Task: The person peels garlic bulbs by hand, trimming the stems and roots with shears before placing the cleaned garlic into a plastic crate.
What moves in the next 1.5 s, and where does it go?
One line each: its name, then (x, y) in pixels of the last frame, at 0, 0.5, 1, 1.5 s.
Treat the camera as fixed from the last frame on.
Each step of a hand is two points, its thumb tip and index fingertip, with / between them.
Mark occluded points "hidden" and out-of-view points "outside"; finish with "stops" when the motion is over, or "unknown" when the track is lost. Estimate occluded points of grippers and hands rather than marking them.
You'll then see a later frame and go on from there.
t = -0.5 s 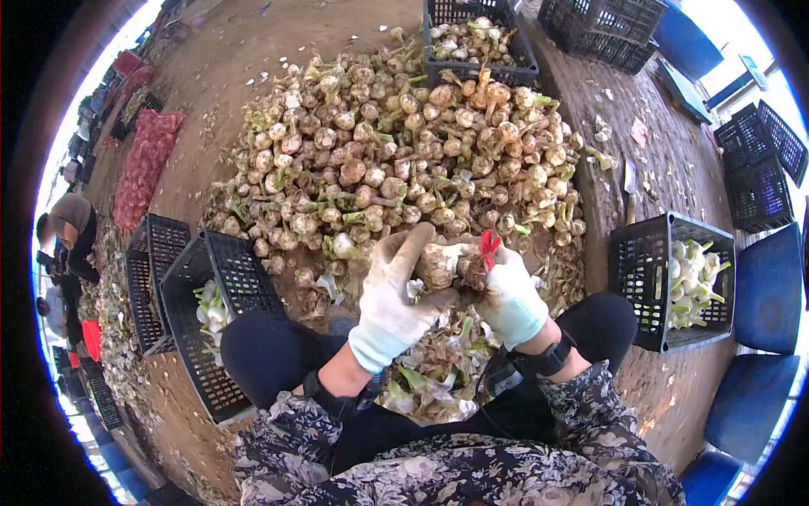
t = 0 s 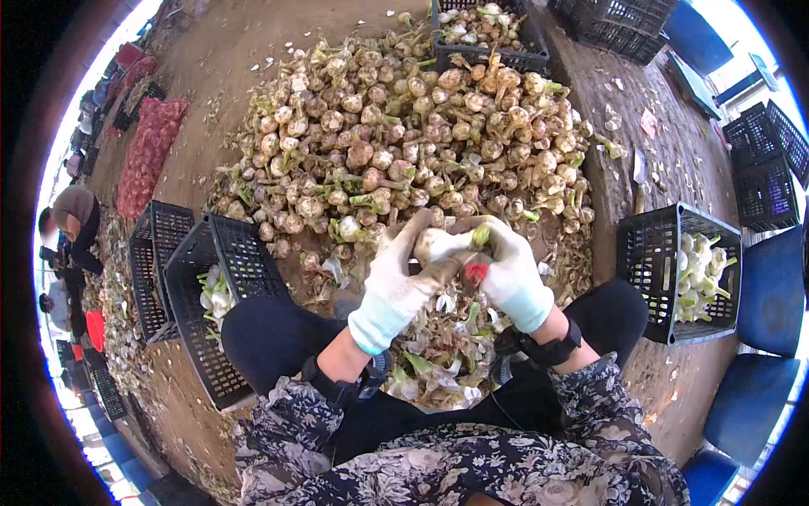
garlic bulb with green stem: (436, 248) (427, 253) (435, 266) (433, 267)
red-handled shears: (477, 271) (502, 250) (491, 263) (476, 257)
left hand: (434, 258)/(422, 214) (442, 271)/(421, 218) (434, 285)/(437, 232) (439, 289)/(423, 231)
right hand: (456, 253)/(469, 245) (485, 243)/(476, 227) (445, 255)/(454, 250) (469, 250)/(478, 246)

